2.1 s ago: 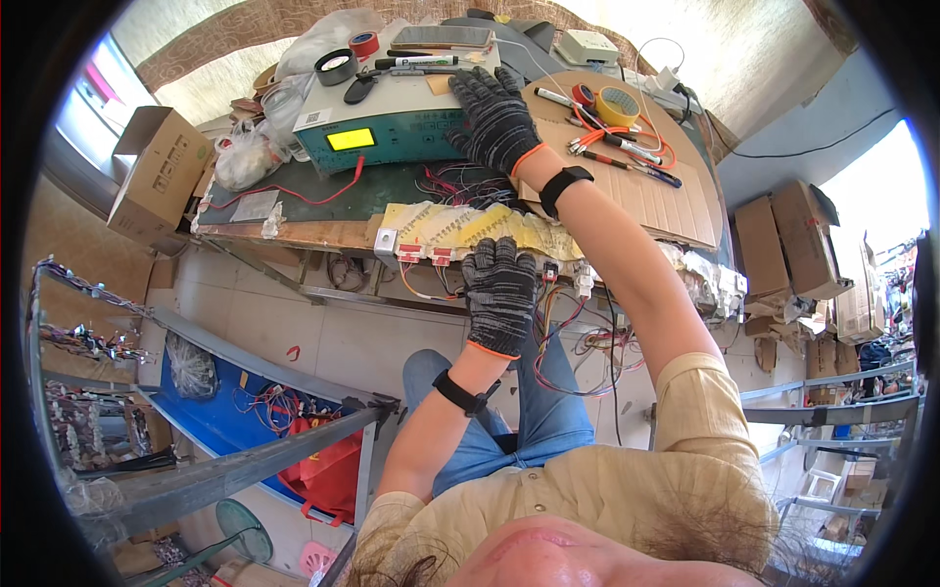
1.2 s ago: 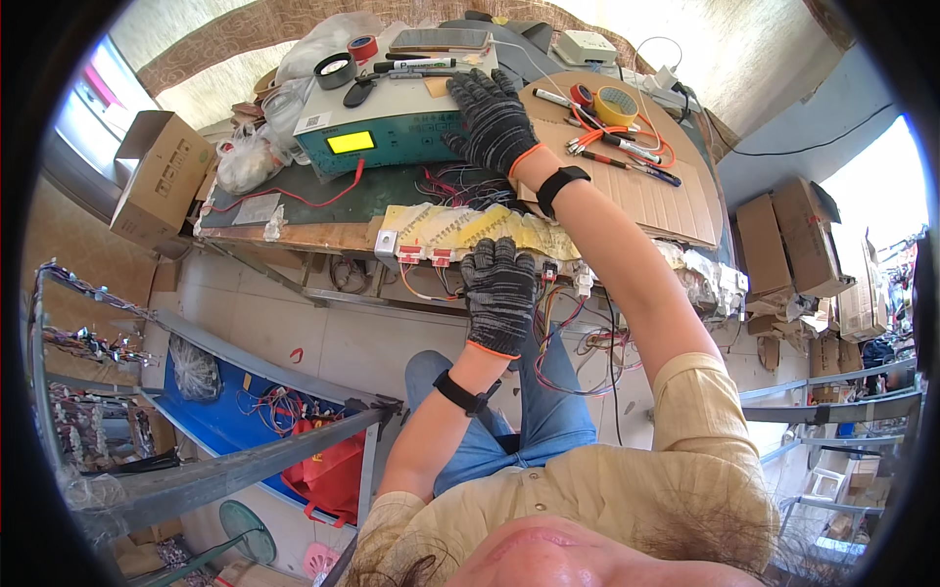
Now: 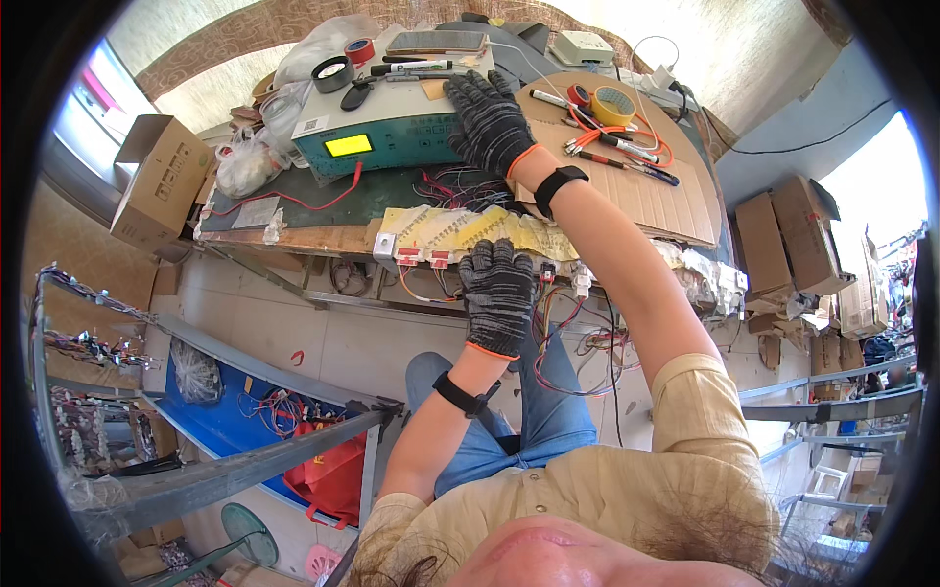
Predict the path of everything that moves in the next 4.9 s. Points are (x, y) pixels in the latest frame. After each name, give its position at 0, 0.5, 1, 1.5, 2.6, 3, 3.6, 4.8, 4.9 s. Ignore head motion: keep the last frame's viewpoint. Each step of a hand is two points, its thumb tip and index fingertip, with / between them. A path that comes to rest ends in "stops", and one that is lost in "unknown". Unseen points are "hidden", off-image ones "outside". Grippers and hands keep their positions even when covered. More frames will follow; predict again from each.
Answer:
right hand: (451, 135)/(450, 83) (453, 139)/(450, 82) (454, 140)/(450, 82) (443, 128)/(452, 89) (689, 299)/(720, 264) (666, 250)/(686, 219) (661, 248)/(680, 217) (676, 250)/(696, 218) (677, 250)/(697, 218)

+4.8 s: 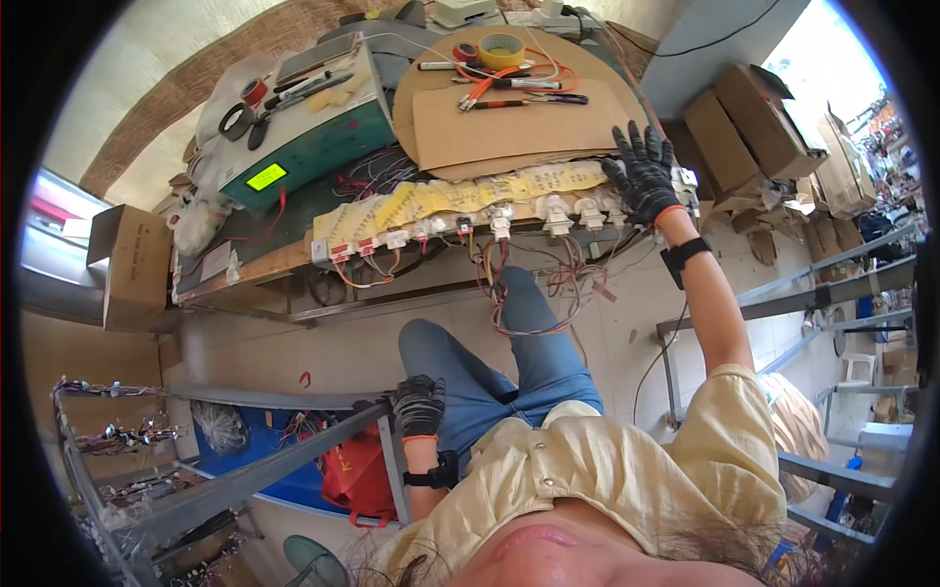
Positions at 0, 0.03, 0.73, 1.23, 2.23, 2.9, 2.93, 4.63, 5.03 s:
multicolored wire harness with white connectors: (555, 285) (555, 285) (555, 285) (555, 285) (555, 285) (569, 286) (571, 287) (605, 267) (597, 276)
left hand: (439, 379)/(428, 384) (438, 382)/(428, 387) (443, 375)/(432, 382) (434, 369)/(423, 377) (419, 364)/(407, 375) (617, 211)/(648, 194) (615, 212)/(650, 198) (669, 265)/(680, 252) (663, 245)/(666, 224)
right hand: (605, 166)/(617, 128) (606, 166)/(617, 128) (617, 162)/(620, 129) (616, 163)/(621, 131) (702, 191)/(738, 182) (684, 219)/(685, 222) (685, 220)/(686, 222) (658, 271)/(666, 259) (669, 238)/(672, 234)

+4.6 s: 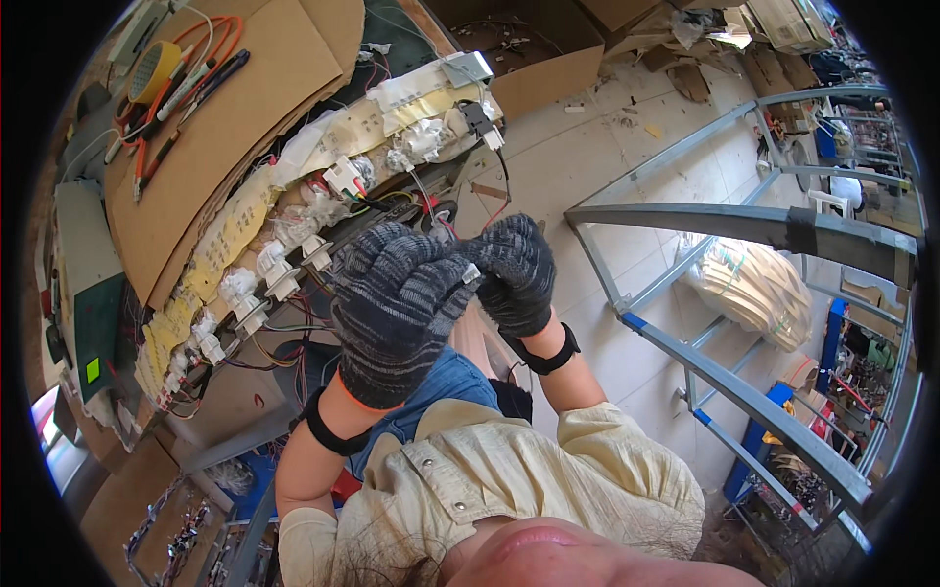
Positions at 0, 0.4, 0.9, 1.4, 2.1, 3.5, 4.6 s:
multicolored wire harness with white connectors: (419, 235) (405, 258) (402, 245) (399, 238) (392, 299) (371, 323) (313, 328)
left hand: (454, 280)/(457, 263) (412, 270)/(398, 237) (384, 273)/(377, 252) (366, 242)/(355, 187) (362, 228)/(360, 174) (337, 234)/(347, 186) (387, 352)/(389, 328)
right hand: (456, 268)/(457, 254) (457, 207)/(461, 199) (454, 196)/(465, 192) (463, 188)/(470, 182) (450, 181)/(459, 164) (430, 162)/(425, 120) (372, 223)/(371, 214)

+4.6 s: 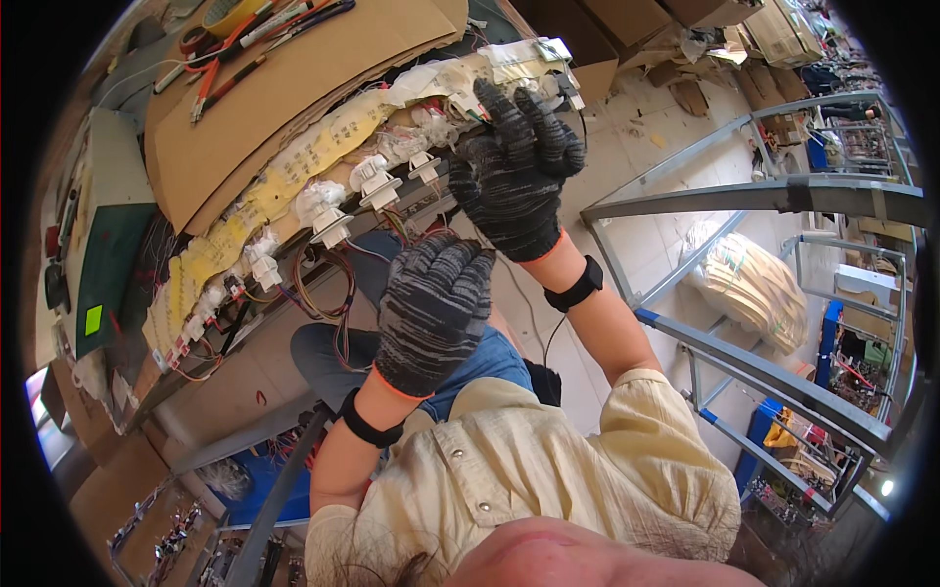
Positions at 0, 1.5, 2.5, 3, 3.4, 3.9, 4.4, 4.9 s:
multicolored wire harness with white connectors: (360, 286) (421, 258) (421, 260) (419, 255) (422, 261) (412, 260) stops
left hand: (472, 281)/(482, 251) (373, 235)/(394, 235) (295, 286)/(293, 287) (270, 293)/(266, 288) (255, 292)/(256, 294) (234, 299)/(219, 297) (245, 296)/(224, 281) (194, 380)/(177, 381)
right hand: (469, 158)/(473, 147) (481, 153)/(482, 134) (483, 147)/(481, 132) (483, 144)/(482, 120) (487, 143)/(488, 121) (486, 140)/(487, 118) (491, 141)/(487, 118) (493, 136)/(492, 111)

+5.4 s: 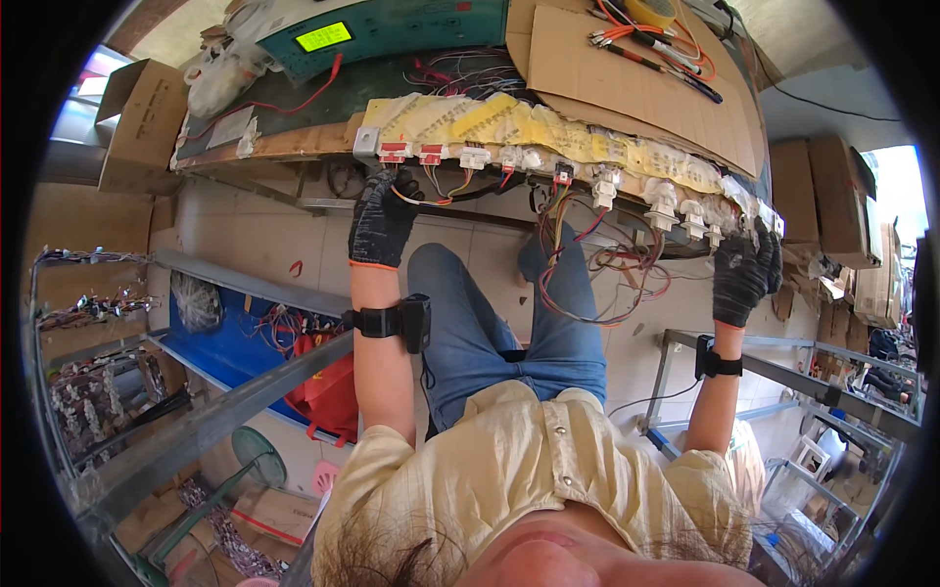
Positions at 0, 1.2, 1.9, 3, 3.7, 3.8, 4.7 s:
left hand: (384, 173)/(396, 169) (395, 166)/(400, 161) (427, 179)/(428, 168) (456, 188)/(448, 182) (452, 173)/(445, 167) (454, 174)/(456, 174) (458, 170)/(459, 177)

